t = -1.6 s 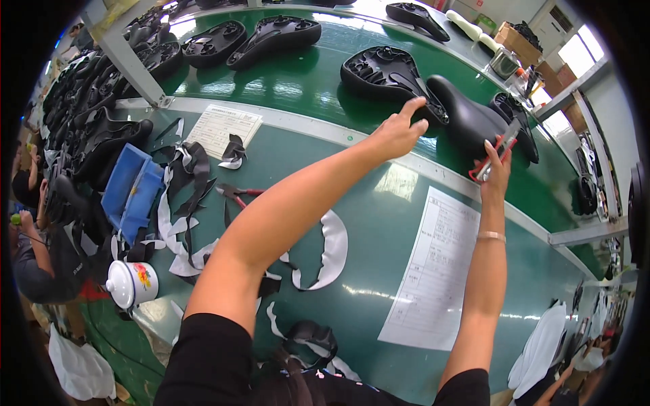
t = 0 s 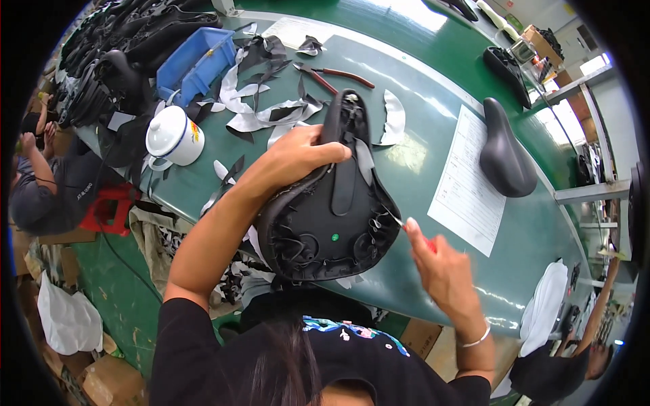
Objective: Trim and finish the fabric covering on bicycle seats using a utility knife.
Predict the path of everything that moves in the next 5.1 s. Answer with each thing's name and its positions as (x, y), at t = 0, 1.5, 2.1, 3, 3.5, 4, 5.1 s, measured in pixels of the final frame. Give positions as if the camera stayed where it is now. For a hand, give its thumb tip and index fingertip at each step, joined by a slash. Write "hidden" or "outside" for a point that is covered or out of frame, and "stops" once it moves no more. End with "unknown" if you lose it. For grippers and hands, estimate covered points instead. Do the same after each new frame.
red utility knife: (416, 235) (403, 229) (398, 266) (421, 210) (443, 232) (406, 272) (405, 291)
black bicycle seat with fabric edging: (333, 203) (321, 227) (327, 236) (331, 227) (332, 223) (332, 224) (334, 258)
ruffled black fabric strip: hidden (337, 147) (412, 175) stops
narrow black fabric strip: hidden hidden hidden hidden (395, 219) (366, 151) (211, 87)
left hand: (348, 151)/(340, 154) (338, 143)/(342, 156) (345, 185)/(329, 179) (383, 210)/(377, 206) (389, 213)/(383, 210) (374, 157)/(368, 155) (189, 65)/(192, 86)
right hand: (415, 258)/(405, 224) (404, 259)/(405, 222) (400, 291)/(407, 256) (403, 235)/(417, 206) (435, 245)/(456, 220) (409, 292)/(416, 257) (398, 310)/(412, 277)

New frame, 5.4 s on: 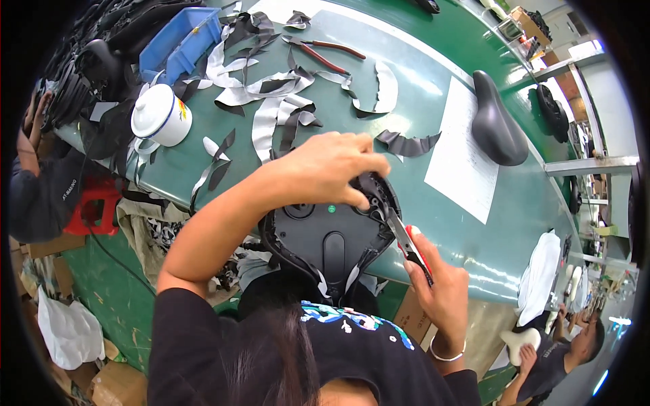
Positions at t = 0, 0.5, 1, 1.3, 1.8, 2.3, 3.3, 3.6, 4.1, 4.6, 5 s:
red utility knife: (408, 246) (412, 223) (401, 251) (391, 259) (495, 184) outside (440, 155) (400, 174) (392, 242) (447, 146) (398, 181)
black bicycle seat with fabric edging: (330, 228) (329, 224) (330, 225) (319, 226) (313, 11) outside outside hidden hidden hidden hidden
black bicycle seat with fabric edging: (427, 5) (427, 5) (427, 5) (427, 5) (427, 5) (427, 5) (365, 108) (320, 152) (312, 171) (318, 186) (311, 193)
thin black and grey fabric strip: hidden (367, 198) (334, 159) (263, 115) hidden hidden hidden hidden hidden hidden hidden
black and white fabric strip: hidden hidden hidden hidden hidden hidden hidden hidden (375, 194) (402, 161) (364, 147)
left hand: (369, 201)/(366, 172) (367, 213)/(339, 198) (308, 126)/(283, 148) (268, 102)/(258, 94) (290, 20)/(299, 32) (372, 98)/(368, 99) (350, 93)/(348, 92) (320, 103)/(321, 113) (291, 132)/(295, 138) (291, 168)/(271, 121) (365, 155)/(351, 159)
right hand: (411, 264)/(420, 232) (418, 243)/(419, 202) (401, 276)/(412, 238) (386, 285)/(404, 248) (482, 176)/(490, 169) outside (422, 181)/(431, 157) (414, 199)/(410, 165) (387, 260)/(401, 225) (425, 163)/(439, 137) (400, 199)/(399, 162)

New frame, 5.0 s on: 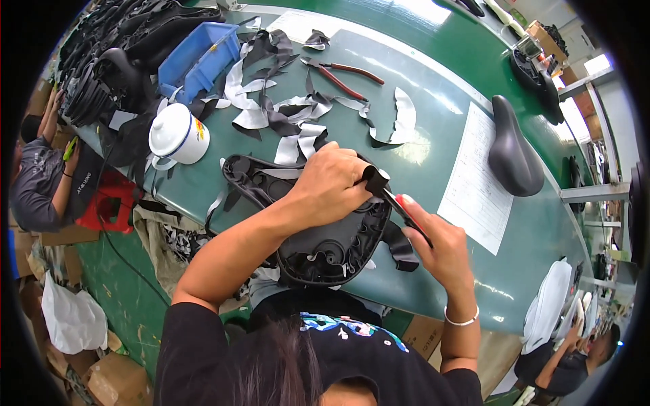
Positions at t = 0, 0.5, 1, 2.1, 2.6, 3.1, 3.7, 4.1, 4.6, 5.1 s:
red utility knife: (406, 214) (406, 204) (395, 190) (394, 293) (501, 181) (484, 50) (469, 75) (445, 207) (430, 212) (444, 214)
black bicycle seat with fabric edging: (320, 223) (331, 208) (353, 243) (330, 252) (358, 32) outside outside hidden hidden hidden
black bicycle seat with fabric edging: (526, 71) (526, 71) (526, 71) (526, 71) (526, 71) (526, 71) (446, 3) (380, 144) (344, 174) (318, 213)
black and white fabric strip: (374, 180) (372, 150) (293, 180) (122, 158) hidden hidden hidden hidden hidden hidden
left hand: (375, 188)/(361, 191) (363, 151)/(362, 141) (299, 164)/(335, 183) (142, 118)/(161, 128) (352, 102)/(352, 93) (364, 125)/(363, 129) (352, 92)/(366, 100) (349, 109)/(358, 114) (342, 114)/(340, 122) (285, 158)/(291, 150)
right hand: (408, 231)/(409, 196) (405, 219)/(413, 183) (426, 203)/(404, 179) (388, 313)/(402, 285) (487, 182)/(498, 175) (475, 42)/(484, 43) (466, 70)/(466, 72) (428, 216)/(435, 197) (428, 234)/(421, 200) (408, 238)/(437, 202)

